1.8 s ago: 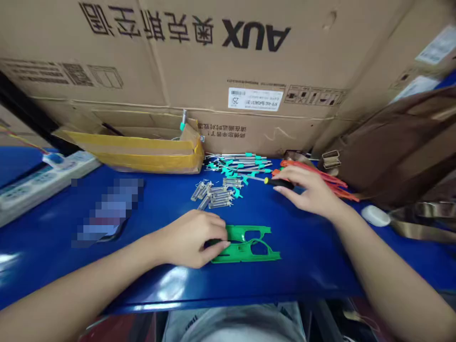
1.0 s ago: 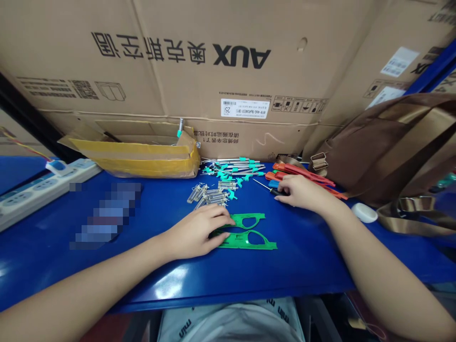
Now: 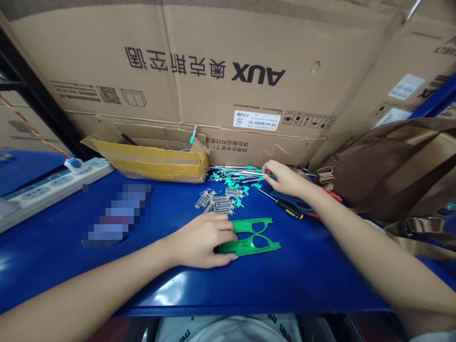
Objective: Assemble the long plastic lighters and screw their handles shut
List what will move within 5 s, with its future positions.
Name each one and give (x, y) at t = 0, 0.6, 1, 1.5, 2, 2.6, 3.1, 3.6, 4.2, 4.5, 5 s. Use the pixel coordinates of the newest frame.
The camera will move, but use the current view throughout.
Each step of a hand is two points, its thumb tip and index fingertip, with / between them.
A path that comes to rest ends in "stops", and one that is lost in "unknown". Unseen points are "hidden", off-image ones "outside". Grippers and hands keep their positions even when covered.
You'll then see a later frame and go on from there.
green lighter handle half: (247, 247) (239, 238) (238, 228) (235, 227) (239, 234) (238, 239) (238, 236) (240, 235) (234, 229) stops
green lighter handle half: (243, 226) (240, 221) (238, 213) (237, 213) (240, 216) (238, 220) (233, 208) stops
metal lighter nozzle tube with wires: (261, 175) (274, 182) (269, 198) (264, 208) (263, 214) (262, 222) (261, 212) (264, 217) (268, 217) (271, 213) (263, 228)
left hand: (235, 259)/(237, 245) (231, 251)/(232, 237) (226, 238)/(230, 228) (230, 236)/(229, 223) (234, 243)/(234, 227) (228, 244)/(236, 231) (225, 223)/(231, 215) (234, 223)/(219, 222) (228, 238)/(220, 228) stops
right hand: (264, 177)/(262, 177) (279, 187)/(275, 191) (273, 200)/(269, 203) (266, 210)/(263, 217) (266, 214)/(264, 217) (266, 223)/(263, 224) (268, 215)/(263, 215) (265, 220)/(264, 218) (270, 217)/(270, 220) (272, 210)/(273, 218) (264, 226)/(264, 229)

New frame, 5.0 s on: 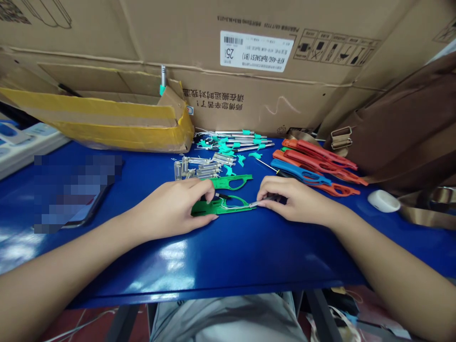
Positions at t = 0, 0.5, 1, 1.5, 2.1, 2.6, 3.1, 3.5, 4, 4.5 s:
metal lighter nozzle tube with wires: (258, 204) (257, 202) (254, 200) (254, 201) (250, 203) (247, 202) (241, 203) (238, 202) (242, 202) (246, 203)
left hand: (213, 215)/(207, 202) (216, 215)/(209, 203) (216, 213)/(214, 196) (218, 214)/(222, 188) (221, 198)/(221, 192) (219, 200)/(226, 190) (221, 205)/(225, 189) stops
right hand: (260, 203)/(259, 205) (259, 200)/(260, 203) (255, 200)/(255, 198) (252, 202)/(258, 205) (251, 204)/(248, 206) (249, 205)/(245, 207) (248, 212)/(239, 209) (246, 215)/(236, 205) (244, 212)/(236, 204) (246, 206)/(240, 206)

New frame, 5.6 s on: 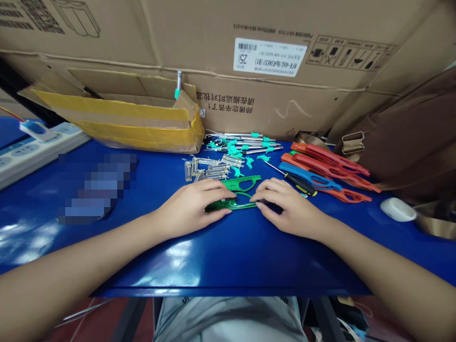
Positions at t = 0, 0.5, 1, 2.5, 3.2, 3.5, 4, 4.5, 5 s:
green lighter handle half: (231, 202) (231, 205) (232, 204) (237, 209) stops
metal lighter nozzle tube with wires: (256, 204) (259, 207) (259, 207) (257, 213) (258, 211) (269, 207) (269, 208) (267, 210) (271, 211)
left hand: (229, 210)/(237, 199) (229, 211)/(237, 199) (228, 209)/(239, 200) (234, 214)/(246, 210) (232, 205)/(238, 202) stops
right hand: (259, 204)/(251, 204) (256, 211)/(253, 210) (259, 212)/(253, 212) (253, 219)/(251, 216) (257, 217)/(251, 213) (267, 210)/(264, 209) (272, 209)/(268, 214) (269, 212)/(266, 216) (273, 211)/(270, 215)

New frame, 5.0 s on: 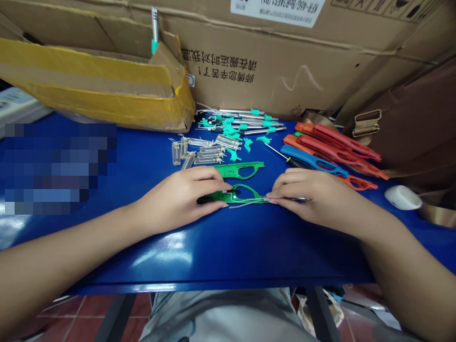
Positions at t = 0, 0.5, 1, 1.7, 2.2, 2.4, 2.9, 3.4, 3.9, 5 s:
right hand: (273, 200)/(268, 204) (276, 197)/(271, 203) (273, 195)/(271, 200) (273, 194)/(274, 199) (274, 192)/(272, 196) (271, 194)/(271, 197) (266, 194)/(269, 195) (267, 194)/(262, 196) (265, 193)/(262, 195) (261, 196)/(266, 198)

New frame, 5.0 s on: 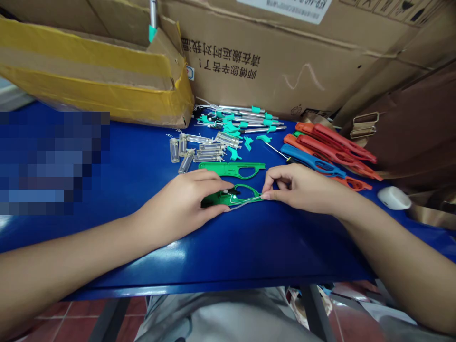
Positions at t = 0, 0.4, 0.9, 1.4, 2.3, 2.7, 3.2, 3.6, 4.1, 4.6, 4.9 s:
metal lighter nozzle tube with wires: (266, 197) (264, 198) (263, 199) (249, 198) (254, 198) (253, 199) (251, 198) (252, 199) (253, 197) (254, 199) (260, 199)
left hand: (230, 206)/(237, 188) (229, 205)/(237, 186) (227, 202)/(237, 187) (227, 199)/(237, 189) (228, 203)/(238, 194) (228, 204)/(238, 194) (227, 204)/(237, 194) (227, 204)/(237, 195) (228, 199)/(239, 194) stops
right hand: (262, 196)/(267, 198) (259, 199)/(267, 191) (261, 200)/(255, 200) (247, 201)/(241, 200) (252, 203)/(247, 202) (252, 204)/(250, 204) (251, 202)/(247, 201) (252, 204)/(248, 205) (252, 199)/(251, 203) (255, 200)/(250, 204) (255, 196)/(252, 203)

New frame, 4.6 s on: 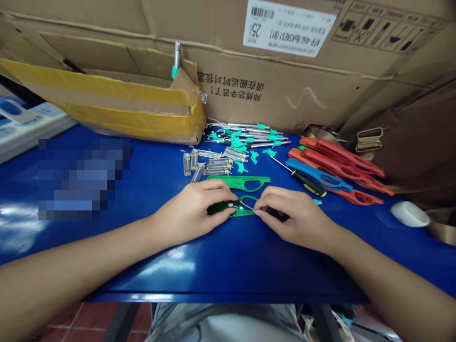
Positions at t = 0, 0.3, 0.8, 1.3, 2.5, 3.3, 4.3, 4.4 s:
green lighter handle half: (238, 209) (238, 210) (240, 211) (236, 214) (225, 206) (226, 213) (232, 204) (232, 203)
metal lighter nozzle tube with wires: (259, 211) (265, 211) (281, 218) (281, 218) hidden hidden (263, 206) (263, 202)
teal plastic lighter trigger: (241, 167) (241, 167) (242, 166) (249, 192) (246, 202) (251, 210) (249, 201) (251, 197)
left hand: (235, 207)/(242, 202) (233, 209)/(240, 205) (232, 208)/(239, 198) (235, 205)/(245, 184) (239, 216)/(247, 180) (241, 216)/(251, 203) (236, 211)/(242, 201) (232, 208)/(240, 198)
right hand: (261, 212)/(256, 215) (261, 207)/(258, 214) (244, 171)/(244, 171) (254, 185)/(257, 193) (250, 208)/(255, 220) (243, 216)/(244, 214) (259, 207)/(261, 209) (263, 202)/(261, 203)

